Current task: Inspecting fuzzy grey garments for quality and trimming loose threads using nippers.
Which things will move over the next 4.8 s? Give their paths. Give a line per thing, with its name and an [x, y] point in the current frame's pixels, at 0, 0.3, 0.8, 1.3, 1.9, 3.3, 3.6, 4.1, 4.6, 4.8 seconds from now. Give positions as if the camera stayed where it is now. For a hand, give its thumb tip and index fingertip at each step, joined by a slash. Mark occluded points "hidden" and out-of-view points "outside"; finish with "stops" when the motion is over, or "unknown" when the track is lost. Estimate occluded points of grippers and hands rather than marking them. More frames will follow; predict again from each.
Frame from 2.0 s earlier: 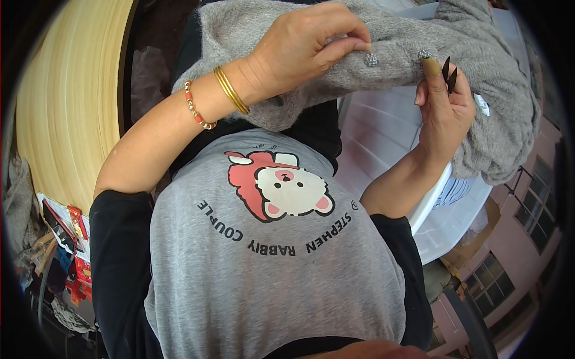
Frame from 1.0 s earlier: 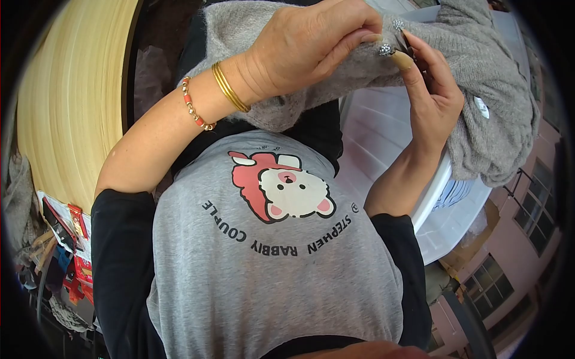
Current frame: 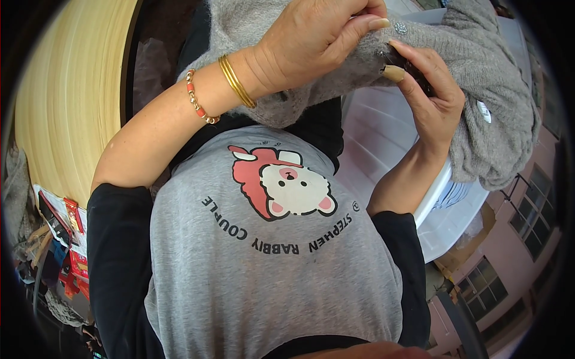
black thread nippers: [410, 68] [407, 67] [405, 47] [406, 54] [399, 52] [403, 58] [402, 60] [406, 60] stops
left hand: [385, 24]/[385, 14] [383, 22]/[383, 12] [371, 14]/[365, 12] [367, 40]/[366, 42] [369, 21]/[365, 17] [376, 32]/[376, 23] [376, 32]/[375, 25] [378, 33]/[376, 23] stops
right hand: [393, 76]/[395, 45] [394, 76]/[390, 46] [397, 61]/[400, 33] [399, 64]/[404, 39] [389, 58]/[388, 34] [392, 68]/[388, 41] [392, 70]/[389, 42] [395, 66]/[390, 42] [398, 69]/[393, 45] [399, 70]/[393, 47]

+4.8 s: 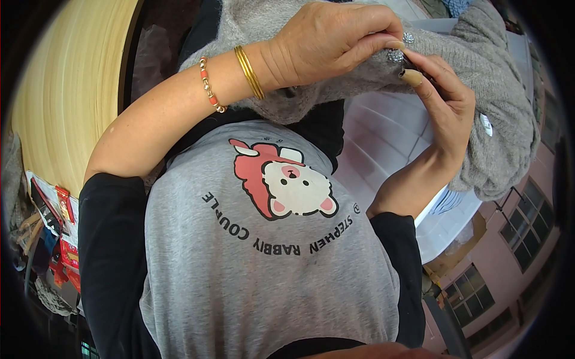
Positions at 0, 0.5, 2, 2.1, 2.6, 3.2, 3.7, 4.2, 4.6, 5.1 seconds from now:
black thread nippers: [420, 72] [419, 72] [401, 64] [403, 68] [427, 70] [333, 125] [376, 139] [362, 108] [433, 151] [478, 200]
fuzzy grey cardigan with sparkly buttons: [377, 74] [377, 74] [345, 76] [339, 78] [348, 75] [438, 73] hidden hidden hidden hidden
fuzzy grey cardigan with sparkly buttons: [503, 139] [503, 139] [503, 139] [503, 139] [503, 139] [503, 139] [503, 139] [503, 139] [503, 139] [545, 148]
left hand: [397, 43]/[396, 33] [398, 43]/[396, 34] [314, 94]/[317, 87] [307, 113]/[311, 107] [323, 117]/[314, 118] [440, 92]/[420, 68] unknown
right hand: [410, 78]/[406, 54] [410, 79]/[403, 53] [390, 59]/[394, 45] [391, 58]/[394, 44] [423, 53]/[428, 49] [303, 143]/[295, 97] [356, 144]/[338, 119] [337, 111]/[331, 90] [436, 143]/[416, 120] [485, 182]/[497, 187]

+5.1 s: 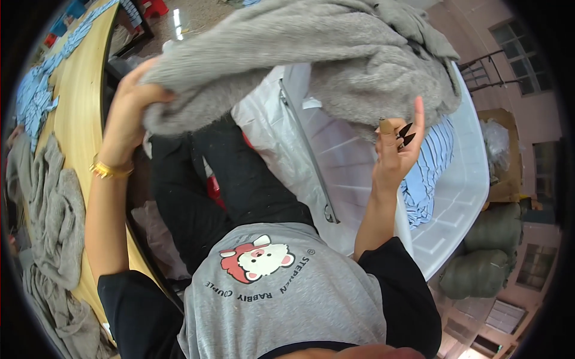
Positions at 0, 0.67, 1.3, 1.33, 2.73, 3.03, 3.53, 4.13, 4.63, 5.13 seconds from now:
black thread nippers: [402, 137] [219, 149] [256, 113] [278, 95] [211, 154] [209, 178] hidden hidden hidden [185, 114]
fuzzy grey cardigan with sparkly buttons: [305, 54] [171, 198] [191, 174] [193, 165] [191, 174] [198, 166] [229, 72] [256, 55] [121, 133] [176, 207]
left hand: [163, 93]/[177, 63] [192, 253]/[192, 229] [125, 135]/[129, 105] [116, 150]/[115, 115] [183, 202]/[174, 196] [204, 225]/[200, 212] [202, 124]/[172, 97] [156, 94]/[167, 94] unknown
right hand: [382, 123]/[413, 101] [219, 161]/[215, 130] [240, 130]/[231, 127] [265, 99]/[253, 100] [197, 169]/[191, 141] [200, 189]/[201, 183] unknown

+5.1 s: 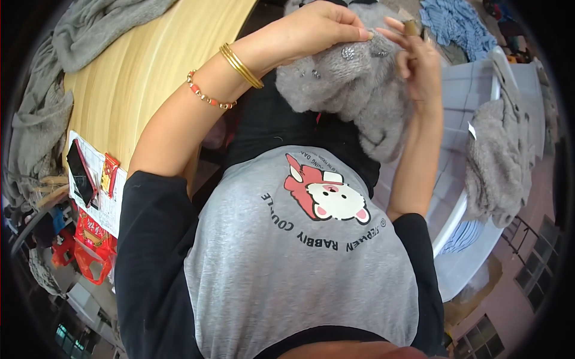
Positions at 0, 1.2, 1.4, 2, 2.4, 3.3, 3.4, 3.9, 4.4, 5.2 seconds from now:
black thread nippers: [419, 38] [425, 54] [423, 56] [423, 57] [392, 49] [394, 62] [393, 64] [390, 68] [395, 59] [437, 80]
fuzzy grey cardigan with sparkly buttons: [355, 81] [366, 80] [363, 78] [370, 78] [363, 69] [356, 81] [357, 82] [358, 88] [358, 84] [375, 80]
left hand: [372, 33]/[363, 46] [368, 45]/[370, 43] [370, 35]/[370, 33] [376, 28]/[375, 25] [383, 18]/[384, 14] [372, 24]/[371, 21] [376, 30]/[375, 27] [375, 42]/[373, 37] [375, 32]/[371, 32] [368, 32]/[375, 38]
right hand: [410, 24]/[389, 21] [415, 52]/[404, 45] [410, 50]/[401, 45] [407, 52]/[399, 49] [392, 55]/[385, 42] [382, 61]/[374, 40] [384, 66]/[375, 45] [385, 75]/[373, 58] [386, 66]/[380, 41] [421, 76]/[421, 66]

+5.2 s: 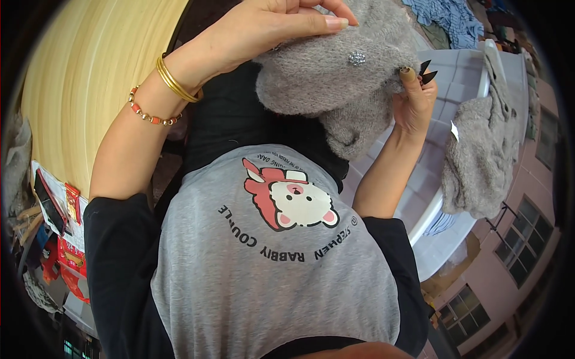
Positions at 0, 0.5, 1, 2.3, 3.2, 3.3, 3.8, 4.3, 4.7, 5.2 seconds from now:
black thread nippers: [424, 76] [439, 84] [389, 129] [409, 122] [433, 211] [435, 204] [437, 141] [373, 167] [389, 142] [364, 110]
fuzzy grey cardigan with sparkly buttons: [346, 76] [345, 73] [343, 62] hidden hidden hidden hidden hidden hidden hidden
fuzzy grey cardigan with sparkly buttons: [478, 157] [478, 157] [478, 157] [478, 157] [396, 55] [367, 47] [308, 68] [319, 86] [318, 89] [275, 77]
left hand: [342, 18]/[351, 24] outside/[346, 9] [314, 52]/[367, 22] unknown
right hand: [405, 71]/[406, 58] [426, 78]/[423, 68] [378, 147]/[368, 131] [395, 124]/[391, 103] [405, 232]/[411, 195] [406, 210]/[414, 189] [429, 123]/[427, 111] [364, 177]/[365, 171] [373, 147]/[367, 133] [344, 108]/[334, 79]

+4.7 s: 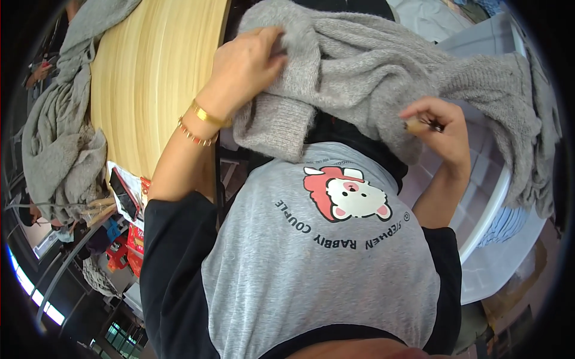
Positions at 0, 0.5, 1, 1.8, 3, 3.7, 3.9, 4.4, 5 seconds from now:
black thread nippers: [430, 124] [394, 93] [308, 27] [340, 130] [494, 40] [395, 10] [354, 18] [312, 34] [310, 60]
fuzzy grey cardigan with sparkly buttons: [350, 81] [307, 76] [289, 83] [343, 72] [374, 49] [257, 59] [245, 69] [223, 70] [244, 46]
left hand: [282, 50]/[278, 30] [170, 86]/[173, 70] [175, 105]/[177, 90] [283, 15]/[299, 6] outside [151, 61]/[153, 49] [153, 67]/[156, 57] [172, 72]/[170, 59] [206, 38]/[202, 28]
right hand: [416, 132]/[407, 118] [375, 94]/[360, 69] [288, 27]/[286, 26] [324, 160]/[313, 153] unknown

